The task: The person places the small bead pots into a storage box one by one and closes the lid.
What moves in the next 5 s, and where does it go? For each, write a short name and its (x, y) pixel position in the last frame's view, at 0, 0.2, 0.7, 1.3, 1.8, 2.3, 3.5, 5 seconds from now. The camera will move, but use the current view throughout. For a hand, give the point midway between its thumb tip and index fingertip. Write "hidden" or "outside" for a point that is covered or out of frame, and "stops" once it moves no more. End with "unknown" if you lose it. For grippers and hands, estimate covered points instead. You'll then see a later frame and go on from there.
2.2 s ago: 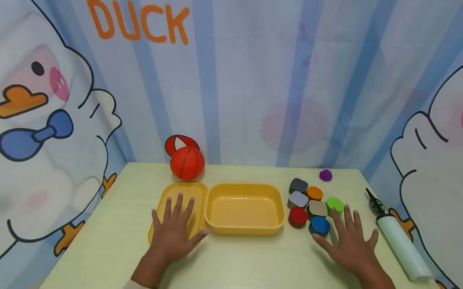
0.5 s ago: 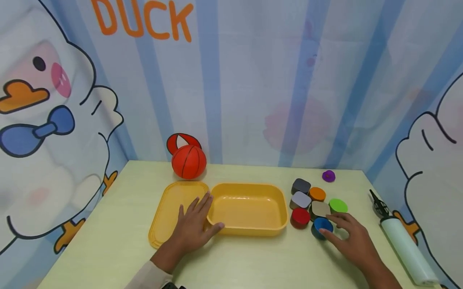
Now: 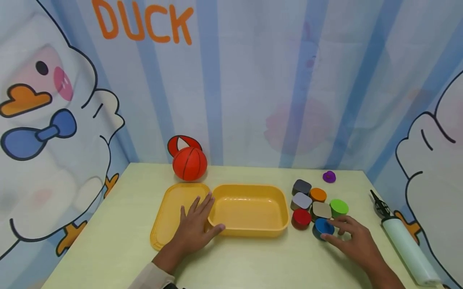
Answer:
blue round bead pot: (323, 229) (323, 229) (323, 229) (322, 228) (322, 223) (318, 208) (276, 191) (235, 199)
right hand: (316, 223) (315, 223) (317, 224) (317, 224) (317, 218) (312, 205) (274, 189) (235, 194)

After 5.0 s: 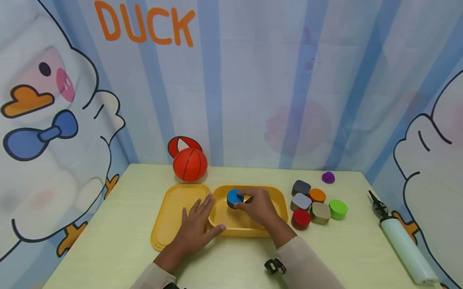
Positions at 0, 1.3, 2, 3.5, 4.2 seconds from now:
blue round bead pot: (235, 199) (225, 202) stops
right hand: (235, 194) (225, 197) (226, 197) (251, 190) (275, 193)

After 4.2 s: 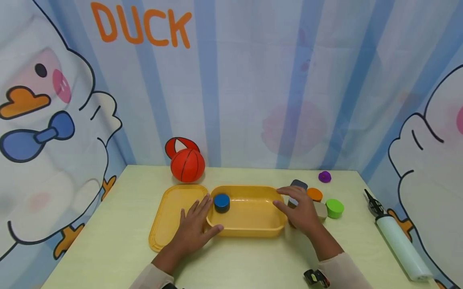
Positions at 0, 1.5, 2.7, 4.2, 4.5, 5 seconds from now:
red round bead pot: (299, 217) (299, 217) (298, 219) (298, 203) (291, 198) (273, 197)
right hand: (272, 193) (293, 211) (292, 214) (294, 199) (287, 196) (270, 195)

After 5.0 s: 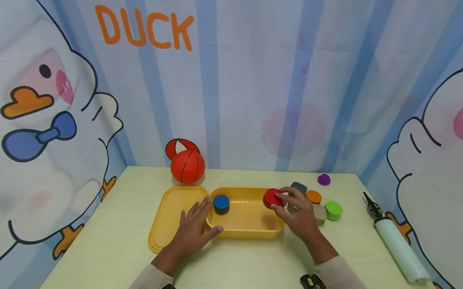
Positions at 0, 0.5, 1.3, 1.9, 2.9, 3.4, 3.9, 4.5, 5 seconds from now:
red round bead pot: (273, 198) (258, 200) (239, 207) (228, 215) (221, 220) stops
right hand: (270, 196) (256, 197) (238, 203) (228, 209) (223, 214) (224, 213) (226, 211) (235, 204) (251, 199)

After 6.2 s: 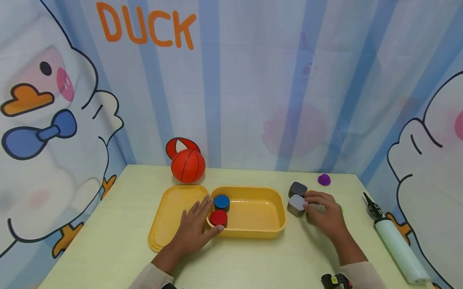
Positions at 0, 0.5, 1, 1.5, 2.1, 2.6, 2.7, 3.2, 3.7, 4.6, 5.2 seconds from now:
green round bead pot: (333, 211) (333, 211) (333, 211) (333, 210) (333, 209) (333, 210) (333, 209) (336, 204) (331, 198) (291, 191) (271, 192)
right hand: (297, 199) (311, 201) (321, 201) (323, 202) (322, 204) (323, 204) (323, 204) (327, 198) (322, 194) (287, 190) (267, 190)

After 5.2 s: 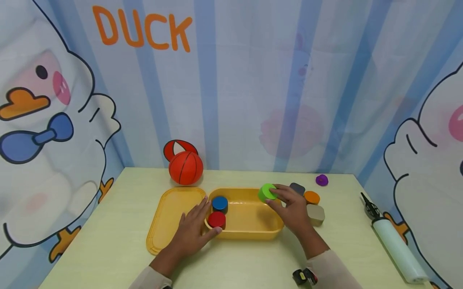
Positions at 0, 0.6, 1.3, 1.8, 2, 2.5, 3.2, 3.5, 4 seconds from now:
green round bead pot: (268, 193) (254, 195) (244, 199) (239, 201) (238, 202) (237, 205) stops
right hand: (265, 191) (251, 192) (243, 195) (238, 197) stops

